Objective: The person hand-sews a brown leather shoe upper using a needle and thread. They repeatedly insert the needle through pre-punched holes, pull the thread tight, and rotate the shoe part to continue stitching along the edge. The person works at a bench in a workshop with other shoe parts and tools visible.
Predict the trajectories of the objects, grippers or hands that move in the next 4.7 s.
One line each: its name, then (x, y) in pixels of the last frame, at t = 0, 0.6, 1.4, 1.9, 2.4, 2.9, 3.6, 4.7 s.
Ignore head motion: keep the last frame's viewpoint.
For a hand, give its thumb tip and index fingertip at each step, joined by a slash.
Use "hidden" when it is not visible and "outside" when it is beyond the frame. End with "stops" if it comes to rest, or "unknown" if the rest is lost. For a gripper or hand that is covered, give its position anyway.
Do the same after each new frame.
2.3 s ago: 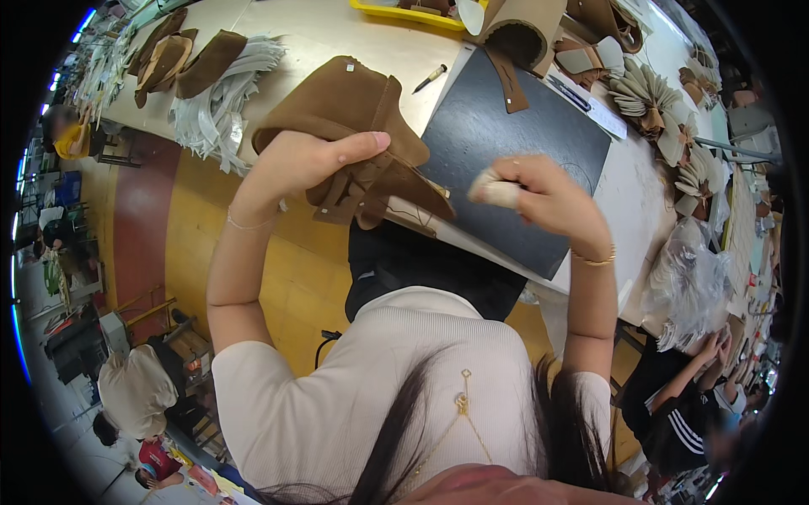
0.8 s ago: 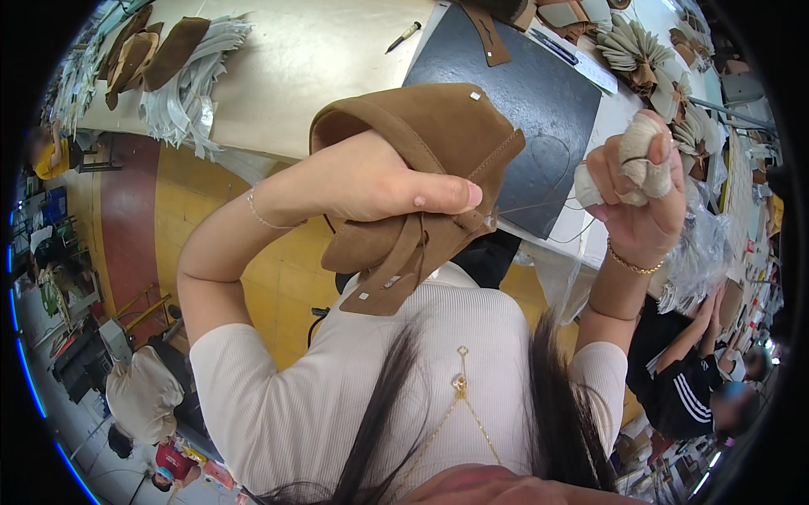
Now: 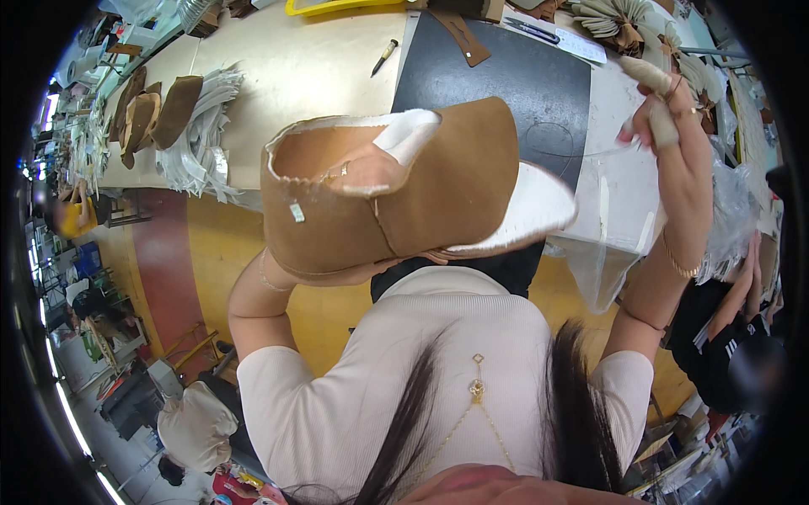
brown leather shoe upper: (404, 189) (395, 206) (399, 204) (436, 190) (424, 191) (414, 209) (426, 187) (362, 151)
sewing needle with thread: (626, 76) (461, 250) (479, 249) (503, 245) (485, 256) (462, 281) (492, 194) (784, 222)
left hand: (419, 245)/(429, 166) (444, 254)/(466, 193) (455, 272)/(474, 236) (477, 281)/(501, 218) (469, 271)/(479, 233) (430, 281)/(469, 191) (468, 238)/(472, 187) (421, 155)/(419, 153)
right hand: (651, 105)/(633, 75) (503, 259)/(547, 250) (502, 236)/(488, 222) (507, 242)/(496, 230) (508, 245)/(493, 229) (504, 265)/(485, 253) (514, 204)/(519, 170) unknown

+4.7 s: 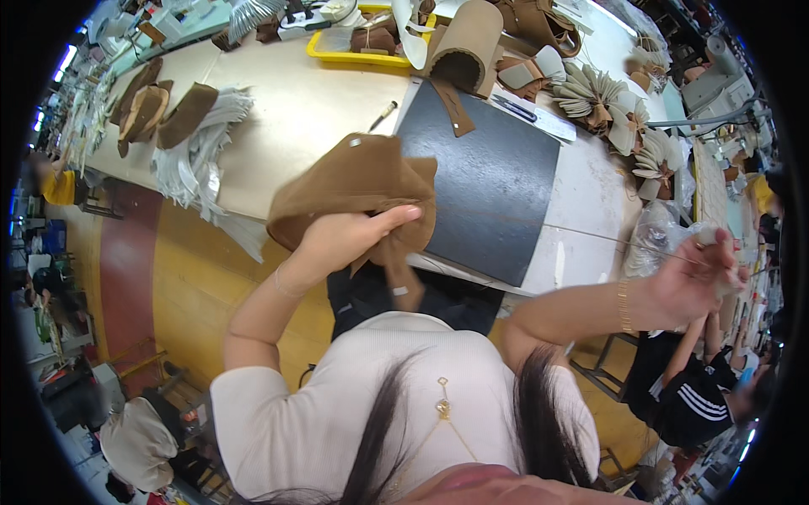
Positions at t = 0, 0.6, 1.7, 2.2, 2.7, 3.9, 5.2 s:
brown leather shoe upper: (360, 196) (146, 194) (344, 152) (350, 153) (357, 174) (434, 239) (391, 218)
sewing needle with thread: (723, 252) (699, 280) (385, 155) (396, 156) (413, 196) hidden hidden
left hand: (410, 207)/(406, 205) (139, 172)/(139, 174) (342, 129)/(350, 127) (366, 133)/(373, 137) (403, 203)/(402, 168) (458, 271)/(482, 265) (420, 246)/(443, 240)
right hand: (735, 267)/(749, 246) (702, 271)/(709, 252) (411, 194)/(400, 168) (414, 200)/(408, 176) (425, 213)/(419, 192) unknown

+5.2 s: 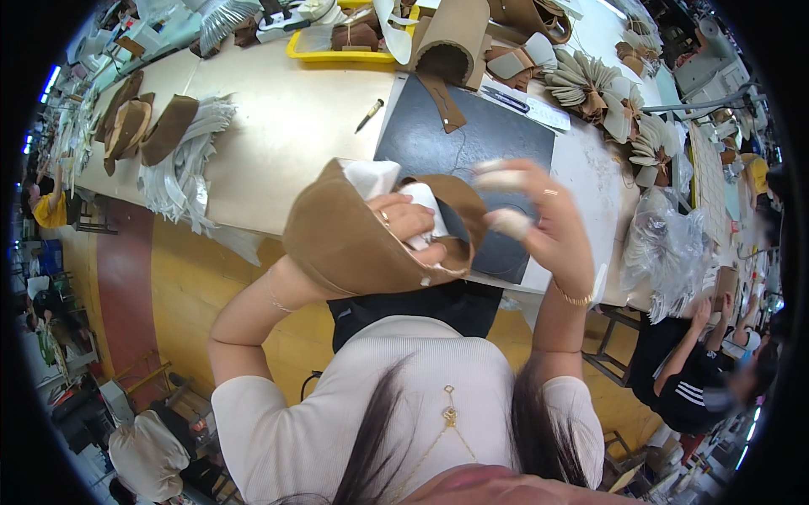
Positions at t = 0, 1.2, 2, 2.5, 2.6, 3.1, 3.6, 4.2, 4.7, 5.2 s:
brown leather shoe upper: (383, 227) (403, 206) (172, 197) (156, 220) (157, 219) (201, 175) (346, 268) (354, 270) (379, 257) (422, 244)
sewing needle with thread: hidden (490, 191) (708, 244) (720, 227) (721, 228) (684, 239) (445, 289) (430, 307) (479, 290) hidden
left hand: (414, 253)/(438, 248) (440, 234)/(453, 211) (144, 177)/(152, 179) (126, 191)/(124, 221) (128, 192)/(125, 221) (190, 180)/(199, 187) (402, 325)/(424, 358) (408, 342)/(422, 374) (413, 311)/(427, 294) (435, 273)/(437, 257)
right hand: (496, 223)/(494, 190) (468, 196)/(476, 190) (713, 241)/(717, 232) (721, 222)/(723, 209) (719, 220)/(721, 208) (683, 168)/(686, 161) (493, 265)/(480, 258) (476, 302)/(459, 297) (460, 277)/(466, 260) (447, 284)/(433, 253)

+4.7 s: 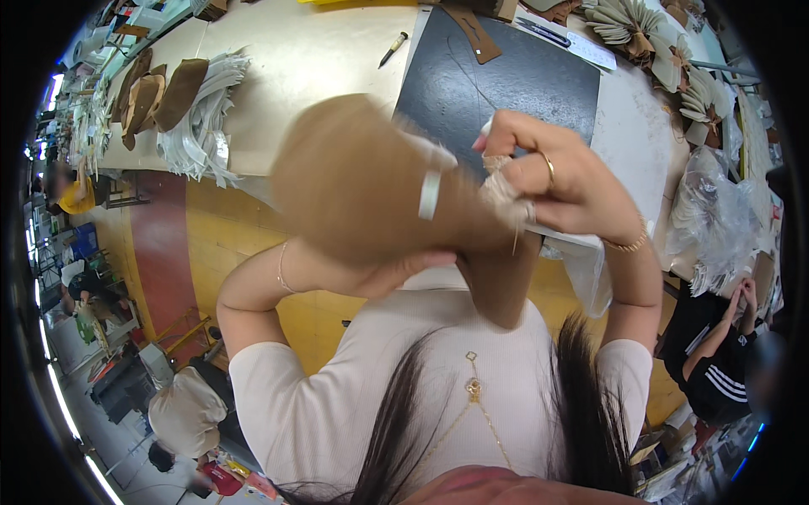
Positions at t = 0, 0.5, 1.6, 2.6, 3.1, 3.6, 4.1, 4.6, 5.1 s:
brown leather shoe upper: (398, 196) (448, 181) (464, 196) (467, 199) (464, 192) (468, 174) (488, 155) (482, 163) (486, 158)
sewing needle with thread: (516, 237) hidden hidden hidden hidden hidden hidden (458, 167) (467, 160)
left hand: (438, 260)/(455, 240) (463, 215)/(468, 196) (446, 218)/(460, 160) (457, 198)/(477, 157) (462, 202)/(479, 163) (477, 183)/(478, 153) (474, 196)/(468, 147) (447, 156)/(451, 153) (452, 148)/(457, 149)
right hand: (494, 221)/(501, 201) (480, 229)/(465, 192) (476, 240)/(474, 215) (470, 251)/(482, 210) (471, 244)/(490, 215) (481, 203)/(492, 176) (480, 184)/(488, 166) (474, 201)/(475, 185) (480, 196)/(481, 185)

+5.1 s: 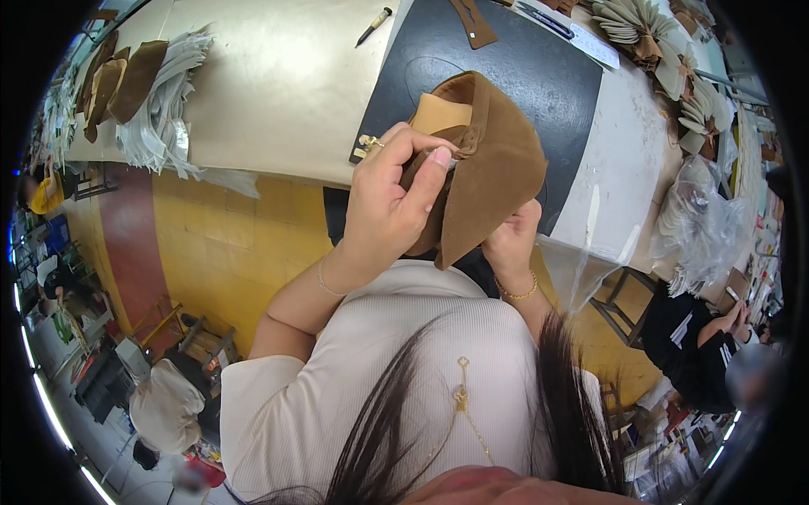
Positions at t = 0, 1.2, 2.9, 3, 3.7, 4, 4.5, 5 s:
brown leather shoe upper: (478, 162) (479, 171) (455, 181) (456, 171) (433, 139) (414, 100) (444, 58) (364, 114)
sewing needle with thread: (454, 159) hidden (495, 134) (491, 124) (439, 112) (417, 108) (492, 123) (781, 234)
left hand: (442, 152)/(446, 152) (446, 198)/(464, 184) (458, 145)/(464, 123) (458, 142)/(467, 119) (414, 110)/(429, 79) (405, 149)/(410, 101) (492, 135)/(481, 104) (397, 70)/(381, 49)
right hand: (466, 201)/(468, 188) (474, 214)/(482, 190) (514, 161)/(530, 130) (499, 162)/(510, 133) (490, 153)/(531, 88) (442, 140)/(444, 127) (500, 135)/(528, 134) unknown

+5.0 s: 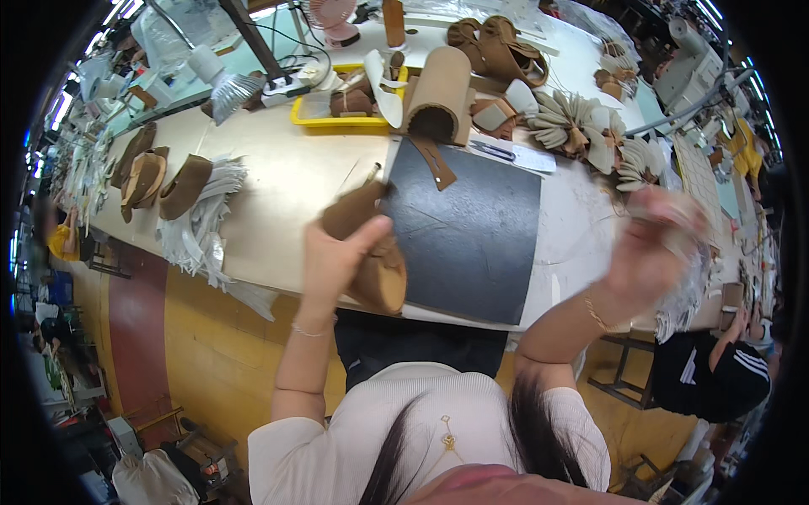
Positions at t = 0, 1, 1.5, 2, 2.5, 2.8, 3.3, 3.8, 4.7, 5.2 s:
brown leather shoe upper: (367, 246) (232, 211) (334, 232) (379, 235) (390, 242) (396, 246) (385, 287) (390, 285) (421, 261) (426, 289)
sewing needle with thread: (670, 215) (759, 308) (525, 184) (415, 241) (415, 267) (418, 268) (402, 249) (405, 263) (412, 211) (438, 263)
left hand: (385, 217)/(375, 202) (239, 217)/(225, 222) (305, 218)/(308, 194) (377, 239)/(382, 220) unknown
right hand: (701, 220)/(703, 197) (754, 307)/(755, 297) (534, 209)/(526, 187) (430, 250)/(426, 235) (441, 291)/(430, 268) (443, 291)/(431, 269) (422, 262)/(422, 250) (421, 279)/(419, 262) (456, 201)/(426, 213) (463, 222)/(453, 257)

